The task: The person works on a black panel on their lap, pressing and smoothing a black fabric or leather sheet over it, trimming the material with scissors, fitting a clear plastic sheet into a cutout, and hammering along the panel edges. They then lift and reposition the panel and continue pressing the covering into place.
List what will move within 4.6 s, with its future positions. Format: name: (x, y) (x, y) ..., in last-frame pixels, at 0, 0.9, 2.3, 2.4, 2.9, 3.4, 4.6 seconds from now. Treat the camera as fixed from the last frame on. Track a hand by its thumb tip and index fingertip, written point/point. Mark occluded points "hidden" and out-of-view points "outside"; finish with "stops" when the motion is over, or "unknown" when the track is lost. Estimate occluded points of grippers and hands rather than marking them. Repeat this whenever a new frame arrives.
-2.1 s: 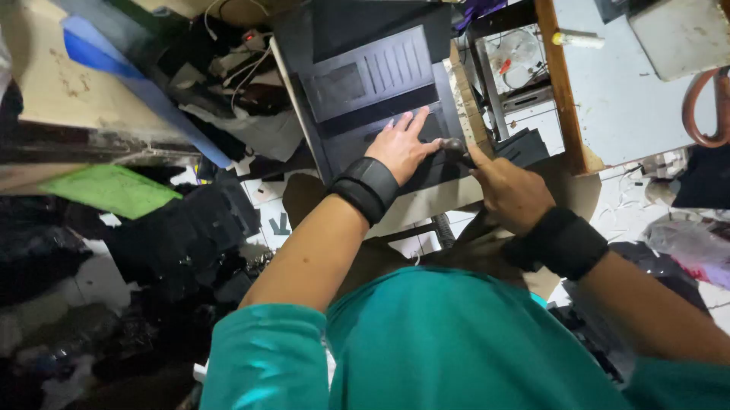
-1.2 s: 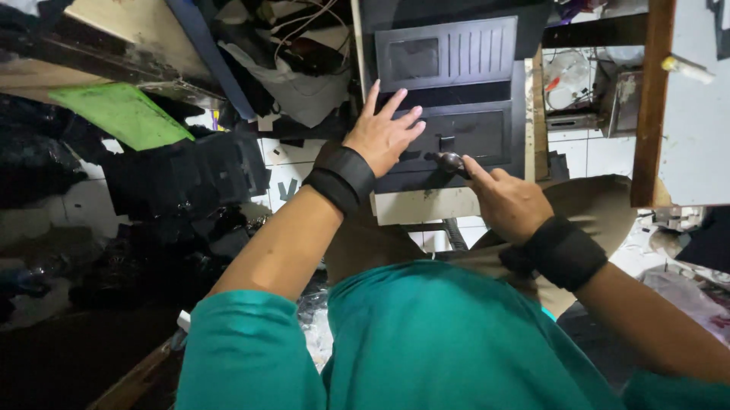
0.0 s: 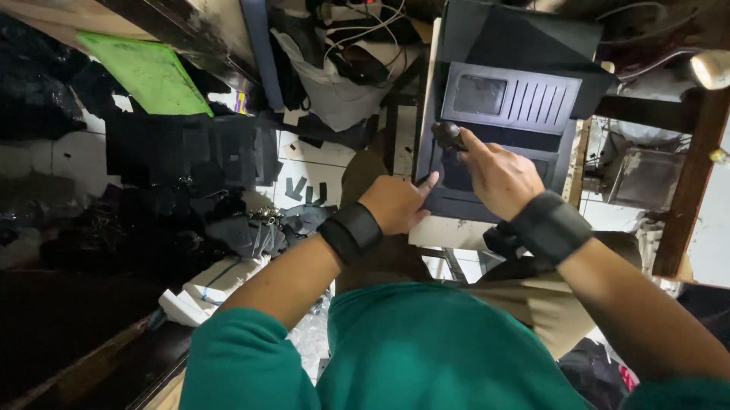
hammer with dark handle: (459, 145) (449, 175) (720, 235) (728, 234) (719, 259) stops
black leather panel with card slots and clear pocket: (504, 128) (506, 124) (504, 117) (503, 113) (521, 116) (510, 93) (113, 179)
left hand: (425, 209)/(435, 173) (416, 193)/(408, 195) (443, 205)/(436, 204) (441, 199)/(436, 202) (461, 194)/(465, 193) (481, 150)/(480, 154) outside
right hand: (469, 161)/(462, 134) (460, 185)/(452, 163) (714, 252)/outside (710, 249)/outside (520, 203)/(521, 185) (563, 173)/(549, 164) (449, 205)/(441, 178)

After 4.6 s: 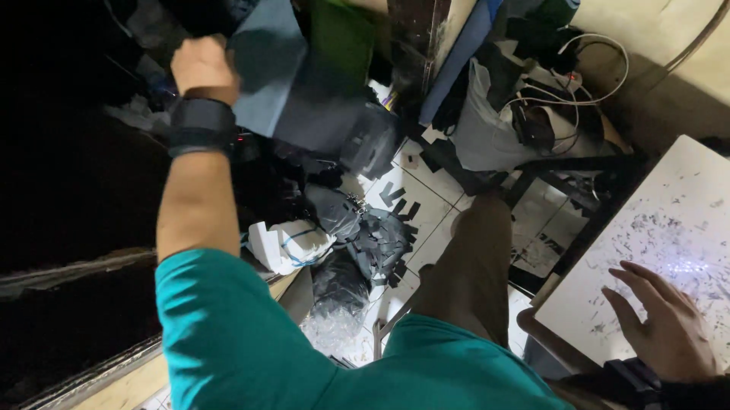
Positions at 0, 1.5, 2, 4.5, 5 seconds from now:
left hand: (231, 56)/(222, 57) (638, 276)/(662, 258) outside unknown
right hand: (608, 298)/(613, 269) outside outside outside outside

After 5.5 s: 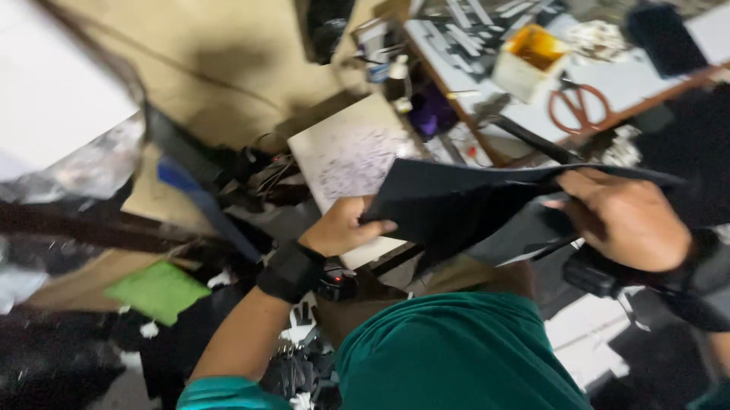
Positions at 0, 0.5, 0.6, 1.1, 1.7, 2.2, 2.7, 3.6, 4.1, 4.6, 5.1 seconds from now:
black leather panel with card slots and fabric flap: (479, 211) (359, 208) (358, 204) (348, 180) (343, 211) (350, 200) (352, 212) (352, 209) (362, 208) (360, 207) (362, 200)
left hand: (393, 227)/(388, 218) (307, 230)/(307, 227) (304, 230)/(305, 225) (303, 252)/(291, 264) (292, 205)/(286, 186) (327, 270)/(319, 262) (287, 263)/(286, 259) (329, 243)/(319, 227) (376, 235)/(352, 207) (335, 227)/(331, 217) (320, 225)/(312, 200)
right hand: (560, 209)/(567, 200) (402, 165)/(396, 158) (396, 160)/(388, 155) (312, 158)/(324, 162) (378, 205)/(362, 197) (421, 211)/(420, 193) (413, 216)/(415, 200) (393, 197)/(409, 190) (375, 190)/(371, 207) (380, 221)/(386, 201) (376, 269)/(357, 243)

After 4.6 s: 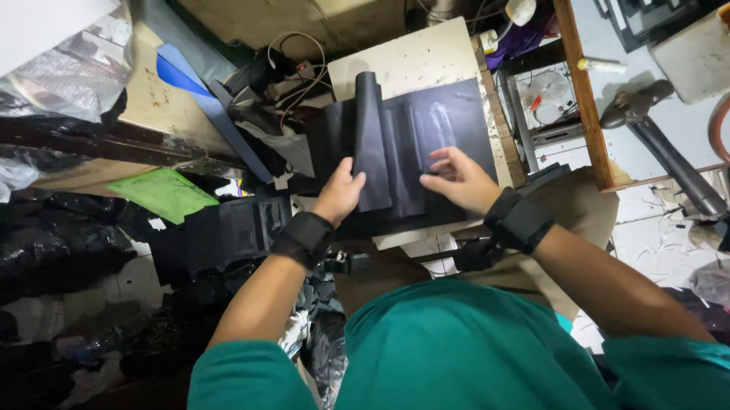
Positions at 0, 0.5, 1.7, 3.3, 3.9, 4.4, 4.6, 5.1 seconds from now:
black leather panel with card slots and fabric flap: (399, 157) (407, 152) (399, 150) (412, 156) (416, 163) stops
red-handled scissors: (721, 125) (721, 125) (721, 125) hidden (476, 132) (460, 107) (462, 105) (461, 111)
left hand: (366, 175)/(361, 160) (352, 176)/(347, 143) (403, 149)/(390, 97) (392, 127)/(408, 106) (412, 101)/(407, 93) (408, 96)/(409, 95) stops
right hand: (424, 182)/(433, 156) (408, 237)/(392, 203) (473, 180)/(459, 151) unknown

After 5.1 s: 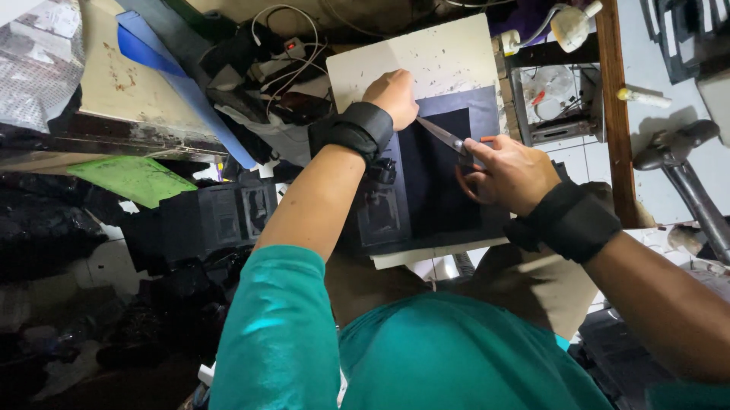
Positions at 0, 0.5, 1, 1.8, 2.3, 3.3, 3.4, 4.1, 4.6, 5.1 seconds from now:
black leather panel with card slots and fabric flap: (411, 173) (387, 162) (382, 161) (386, 160) (384, 163) (405, 161) (406, 160) (408, 169) (400, 174) (385, 178)
red-handled scissors: (462, 149) (474, 209) (460, 242) (460, 240) (457, 242) outside outside outside outside outside
small white glue applicator stick: (643, 97) (643, 97) (643, 97) (643, 97) (643, 97) (643, 97) (643, 97) (643, 97) (643, 97) (596, 103)
left hand: (407, 103)/(403, 105) (391, 208)/(389, 207) (392, 232)/(385, 213) (402, 228)/(390, 222) (404, 230)/(390, 232) (408, 213)/(402, 218) (410, 213)/(401, 216) (409, 207)/(405, 207) (414, 198)/(419, 186) (417, 189)/(441, 180)
right hand: (471, 180)/(470, 149) (494, 243)/(484, 203) (482, 262)/(468, 234) (480, 263)/(469, 233) (478, 264)/(466, 234) outside outside outside (632, 173)/(635, 147) (604, 134)/(605, 118)

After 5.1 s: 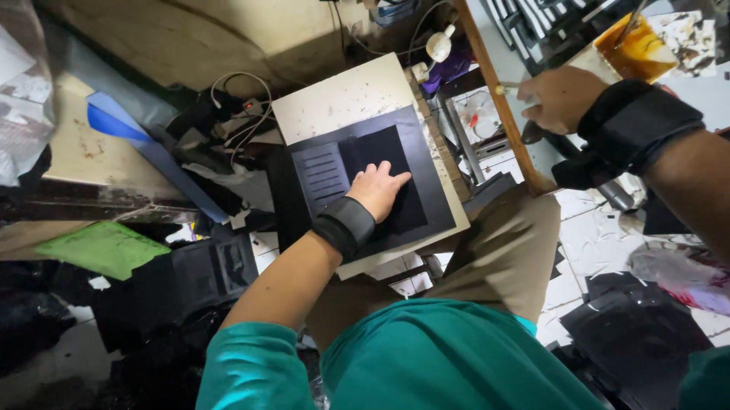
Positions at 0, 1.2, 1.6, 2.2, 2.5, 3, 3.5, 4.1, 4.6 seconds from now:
black leather panel with card slots and fabric flap: (359, 184) (367, 181) (370, 177) (370, 175) (371, 183) (374, 176) stops
small white glue applicator stick: (513, 89) (658, 45) (640, 48) (666, 63) (681, 53) (440, 123) (416, 107) (415, 111) (429, 146)
left hand: (389, 189)/(408, 178) (381, 187)/(384, 187) (380, 188)/(387, 183) (396, 187)/(382, 183) (394, 190)/(381, 186) (392, 183)/(384, 177) stops
right hand: (526, 111)/(525, 101) (668, 43)/(668, 31) (648, 45)/(642, 35) (675, 37)/(671, 33) (704, 34)/(692, 18) (438, 119)/(435, 107) (420, 107)/(417, 101) (421, 106)/(416, 104) (434, 147)/(431, 140)

